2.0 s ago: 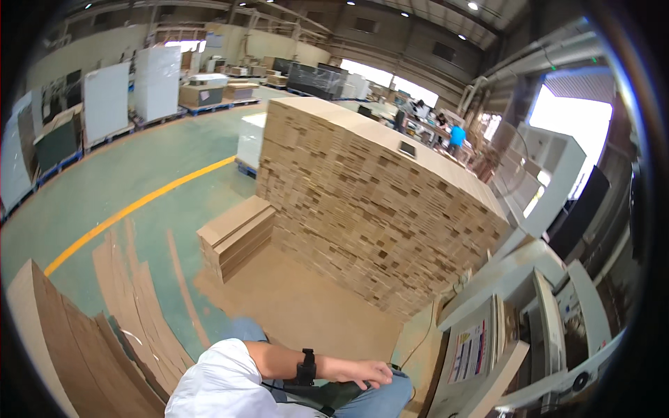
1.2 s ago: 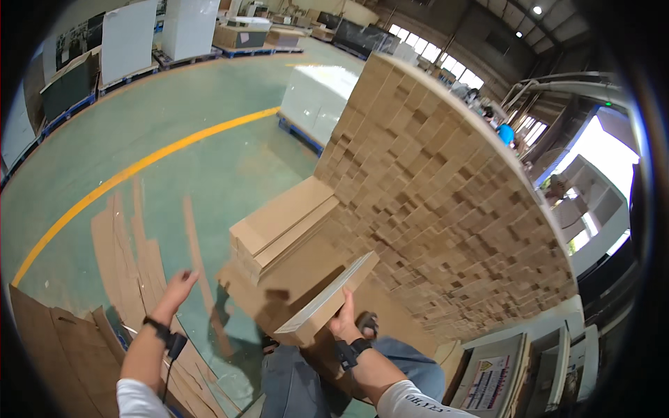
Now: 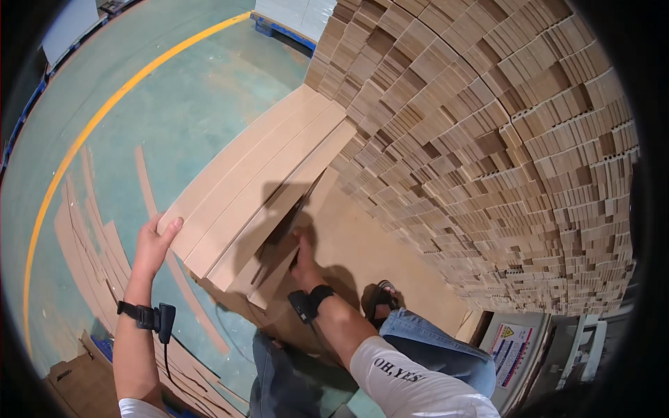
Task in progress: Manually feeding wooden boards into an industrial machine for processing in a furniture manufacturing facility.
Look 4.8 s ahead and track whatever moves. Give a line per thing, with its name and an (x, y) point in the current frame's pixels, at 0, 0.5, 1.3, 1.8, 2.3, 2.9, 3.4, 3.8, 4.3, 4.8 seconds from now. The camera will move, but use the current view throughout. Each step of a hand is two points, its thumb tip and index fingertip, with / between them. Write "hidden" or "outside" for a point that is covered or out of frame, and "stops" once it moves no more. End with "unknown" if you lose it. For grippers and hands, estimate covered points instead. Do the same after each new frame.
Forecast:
first bundle of narrow wooden boards: (284, 252) (289, 232) (295, 220) (293, 228) (285, 239) (291, 206) (338, 234) hidden hidden hidden
left hand: (180, 220)/(177, 217) (158, 275)/(161, 270) (252, 279)/(247, 276) (254, 288)/(251, 284) (224, 310)/(219, 314) (230, 290)/(215, 276) (253, 338)/(248, 320) (369, 395)/(371, 384) (418, 411)/(417, 408) outside
right hand: (296, 233)/(292, 227) (285, 227)/(288, 218) (288, 212)/(288, 217) (291, 229)/(290, 226) (290, 239)/(295, 225) (282, 202)/(301, 191) (448, 329)/(432, 310) outside outside outside

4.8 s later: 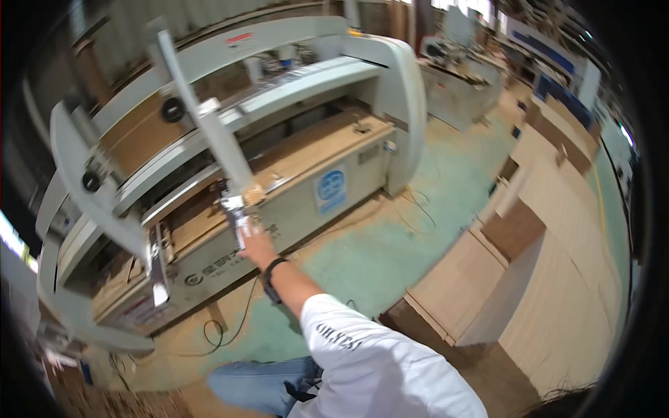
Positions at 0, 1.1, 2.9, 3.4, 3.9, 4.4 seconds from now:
left hand: outside (244, 369)/(254, 365) (280, 344)/(277, 333) (299, 253)/(309, 259) (392, 208)/(396, 215) (493, 224)/(484, 237)
right hand: (237, 256)/(240, 226) (242, 258)/(250, 230) (471, 341)/(480, 340) (459, 359)/(458, 361) (446, 323)/(442, 319) (485, 245)/(484, 246)

